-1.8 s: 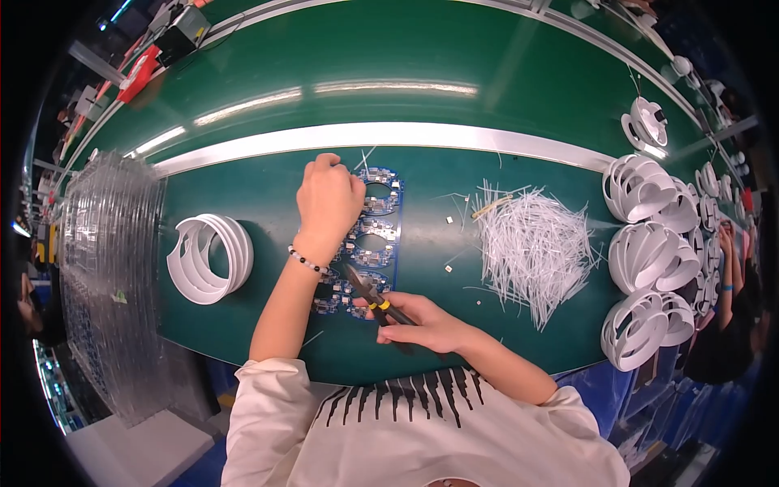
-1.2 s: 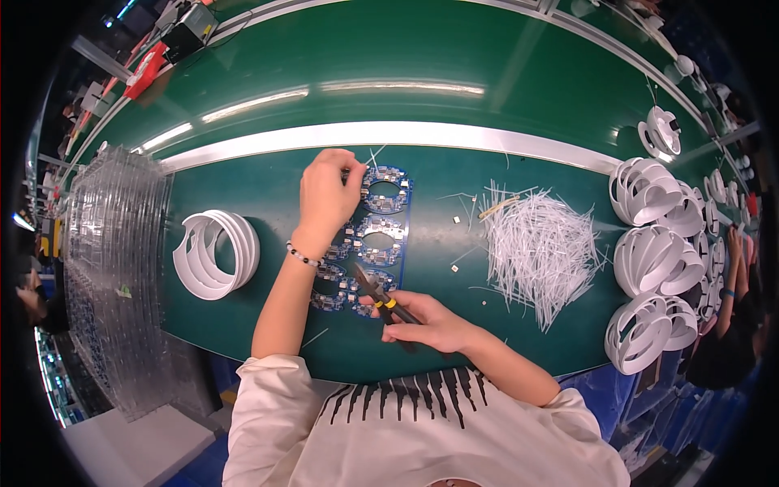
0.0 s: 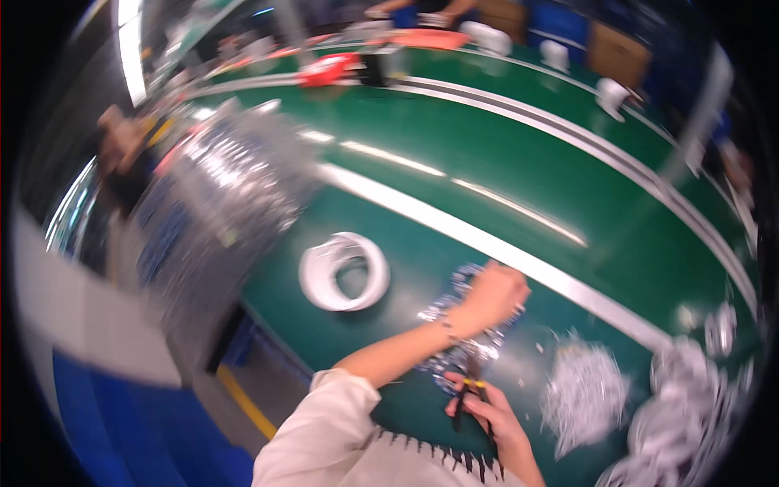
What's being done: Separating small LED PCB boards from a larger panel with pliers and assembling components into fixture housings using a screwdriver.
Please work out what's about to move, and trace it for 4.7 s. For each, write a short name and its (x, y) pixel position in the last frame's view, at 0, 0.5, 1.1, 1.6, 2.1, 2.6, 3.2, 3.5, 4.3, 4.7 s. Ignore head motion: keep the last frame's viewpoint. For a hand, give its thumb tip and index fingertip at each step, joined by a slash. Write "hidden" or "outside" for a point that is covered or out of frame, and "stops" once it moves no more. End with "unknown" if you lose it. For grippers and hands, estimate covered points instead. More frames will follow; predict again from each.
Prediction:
yellow and black cutting pliers: (473, 384) (447, 370) (452, 377) stops
left hand: (522, 292)/(517, 289) (510, 286)/(519, 277) (508, 298)/(509, 296) (507, 301)/(510, 297) (520, 315)/(523, 312) (502, 312)/(506, 308) (505, 305)/(509, 300) (490, 307)/(498, 302) (501, 300)/(504, 295) (485, 340)/(493, 333)
right hand: (466, 401)/(454, 379) (440, 392)/(430, 369) (444, 396)/(437, 373) stops

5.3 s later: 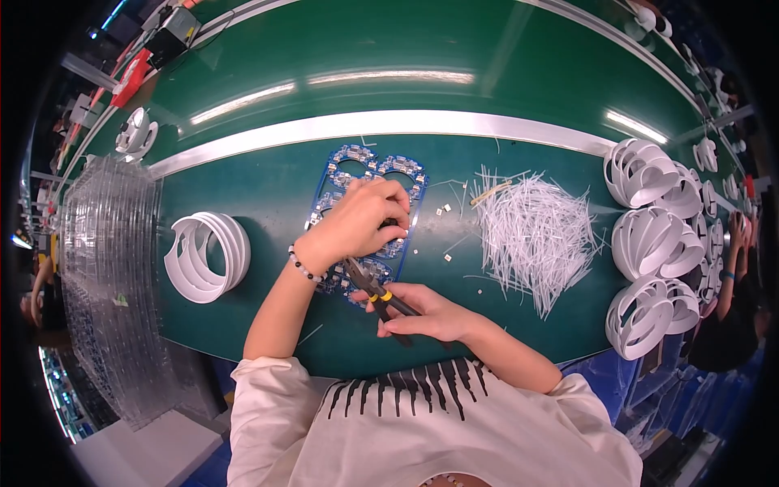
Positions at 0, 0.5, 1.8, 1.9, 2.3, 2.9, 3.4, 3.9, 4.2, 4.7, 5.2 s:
left hand: (398, 236)/(398, 228) (405, 227)/(402, 220) (345, 170)/(341, 165) (341, 168)/(338, 163) (370, 174)/(377, 161) (361, 176)/(363, 166) (362, 174)/(362, 169) (390, 212)/(402, 199) (316, 201)/(324, 190) (336, 213)/(338, 204) (374, 228)/(377, 218)

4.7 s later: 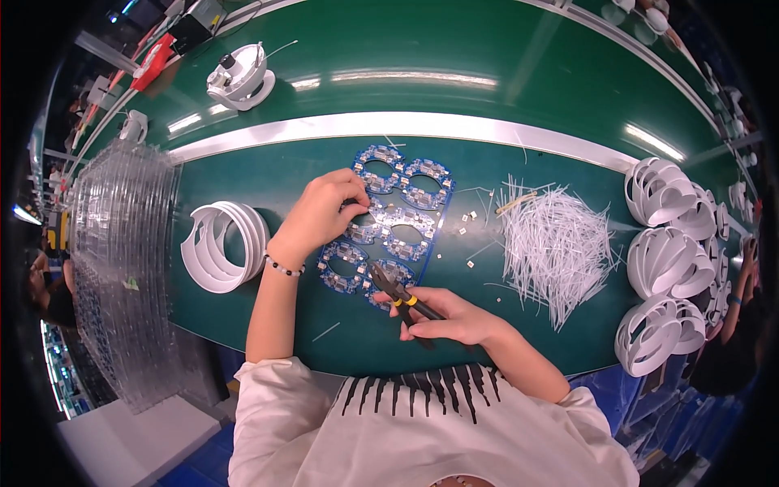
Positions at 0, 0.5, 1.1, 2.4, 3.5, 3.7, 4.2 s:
left hand: (361, 211)/(363, 203) (400, 229)/(404, 220) (375, 220)/(378, 216) (392, 224)/(392, 218) (409, 230)/(411, 222) (421, 250)/(427, 241) (426, 249)/(426, 243)

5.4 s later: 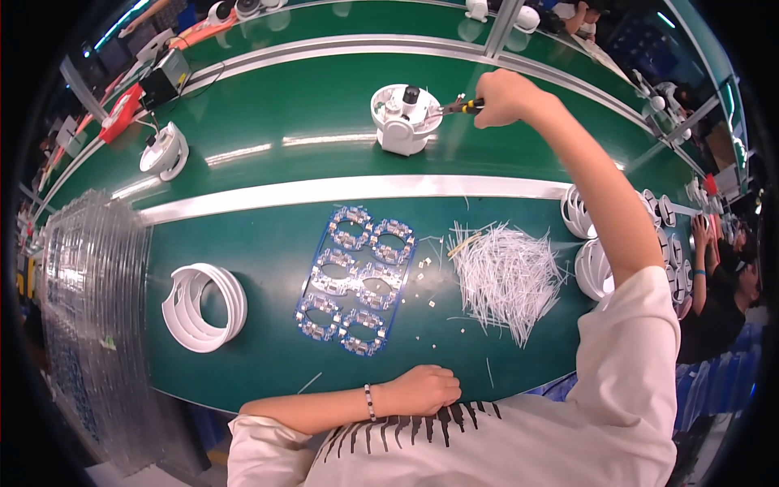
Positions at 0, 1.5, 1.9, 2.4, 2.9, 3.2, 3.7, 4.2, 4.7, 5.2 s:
yellow and black cutting pliers: (467, 106) (505, 63) (478, 90) (492, 97) (573, 149) (541, 246) (284, 62) (263, 84) (277, 82) (292, 71)
left hand: (442, 399)/(442, 401) (438, 395)/(441, 397) (437, 398)/(441, 398) (440, 398)/(443, 395) (450, 405)/(447, 400) (448, 396)/(445, 395) (456, 395)/(452, 392) stops
right hand: (491, 121)/(495, 111) (534, 79)/(528, 62) (500, 100)/(494, 84) (510, 104)/(503, 89) (590, 157)/(591, 148) (557, 227)/(558, 221) (320, 55)/(301, 41) (293, 73)/(279, 69) (306, 73)/(295, 69) (320, 52)/(307, 52)

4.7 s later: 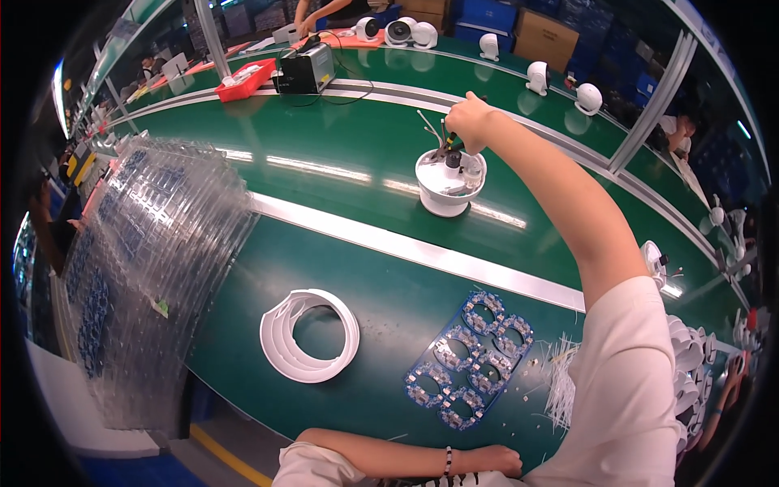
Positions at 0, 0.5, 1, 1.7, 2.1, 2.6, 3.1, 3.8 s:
yellow and black cutting pliers: (449, 141) (472, 141) (534, 376) (477, 443) stops
left hand: (507, 477)/(503, 475) (503, 480)/(500, 477) (499, 479)/(498, 476) (438, 336)/(442, 330) (435, 332)/(440, 328) (439, 336)/(441, 334) (488, 382)/(498, 377) (469, 360)/(469, 356)
right hand: (478, 146)/(467, 137) (503, 135)/(491, 129) (540, 388)/(544, 357) (456, 459)/(456, 437) (457, 457)/(458, 434) (462, 453)/(463, 430) stops

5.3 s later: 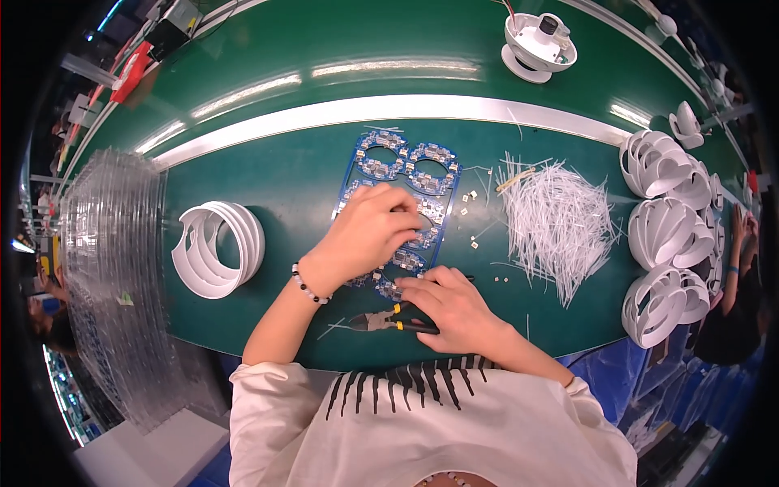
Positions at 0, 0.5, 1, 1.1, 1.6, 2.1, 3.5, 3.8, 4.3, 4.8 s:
left hand: (414, 239)/(418, 225) (411, 231)/(409, 227) (361, 218)/(368, 210) (355, 242)/(359, 234) (367, 262)/(369, 255) (369, 261)/(373, 254) (364, 268)/(371, 259) (361, 266)/(370, 259) (422, 251)/(434, 235) (339, 212)/(340, 201)

